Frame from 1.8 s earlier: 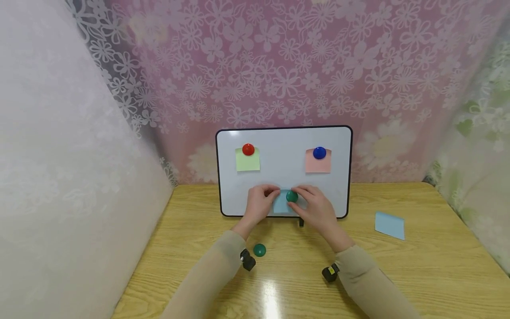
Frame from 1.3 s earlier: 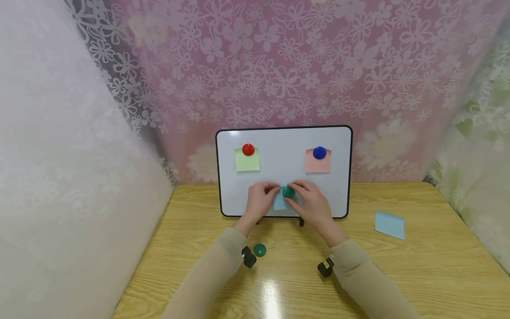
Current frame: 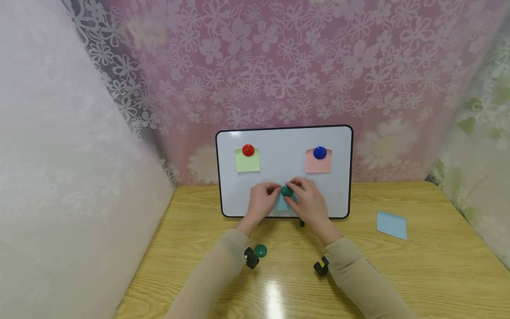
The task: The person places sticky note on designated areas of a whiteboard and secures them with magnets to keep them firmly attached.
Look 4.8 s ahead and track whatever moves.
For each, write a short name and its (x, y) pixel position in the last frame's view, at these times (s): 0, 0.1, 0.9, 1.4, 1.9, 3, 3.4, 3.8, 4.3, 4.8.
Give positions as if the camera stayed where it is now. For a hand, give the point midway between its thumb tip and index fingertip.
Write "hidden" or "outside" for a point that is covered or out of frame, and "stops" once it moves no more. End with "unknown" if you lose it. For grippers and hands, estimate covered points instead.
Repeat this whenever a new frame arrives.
left hand: (287, 187) (287, 187) (286, 189) (283, 189) (279, 191) (281, 207) (279, 214) (276, 222) (273, 234) (272, 243)

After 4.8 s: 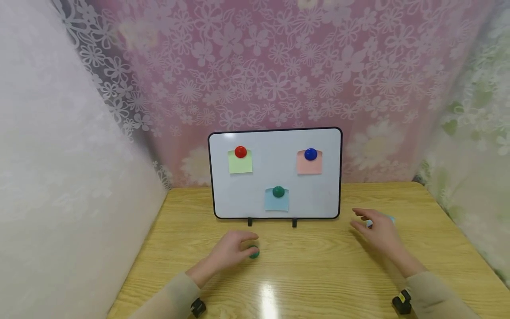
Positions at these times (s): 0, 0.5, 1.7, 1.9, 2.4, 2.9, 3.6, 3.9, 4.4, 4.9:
left hand: (264, 243) (262, 245) (262, 253) (263, 254) (263, 251) stops
right hand: (356, 215) (393, 215) (397, 219) (397, 220) (397, 220) (396, 220) (397, 221) (398, 220) (401, 219) (404, 216)

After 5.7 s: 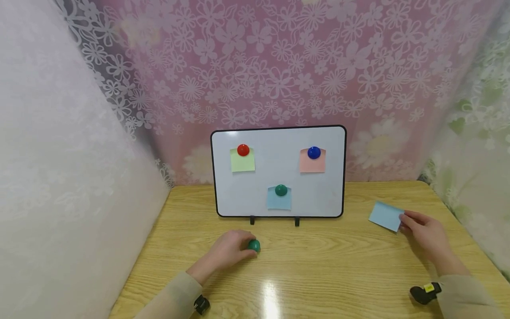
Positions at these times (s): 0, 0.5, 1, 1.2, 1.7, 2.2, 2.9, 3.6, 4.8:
green round magnet: (254, 245) (255, 242) (255, 241) (256, 240) (260, 238) (264, 236) (268, 234) (280, 230) (303, 215)
light blue sticky note: (386, 216) (383, 214) (376, 215) (375, 215) (361, 216) (351, 214) (341, 213) (330, 213) (316, 206)
left hand: (263, 247) (263, 244) (263, 242) (264, 241) (269, 239) (271, 237) (276, 236) (289, 230) (310, 216)
right hand: (407, 213) (399, 211) (394, 210) (391, 210) (377, 211) (367, 210) (356, 210) (344, 208) (330, 199)

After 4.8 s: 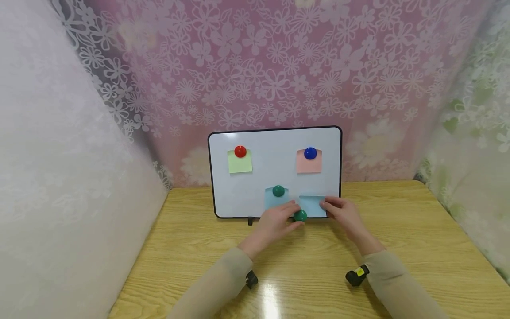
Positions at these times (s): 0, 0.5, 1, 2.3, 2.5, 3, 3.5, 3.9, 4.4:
green round magnet: (300, 215) (306, 211) (307, 203) (308, 192) (309, 192) stops
left hand: (307, 216) (313, 211) (314, 202) (314, 191) stops

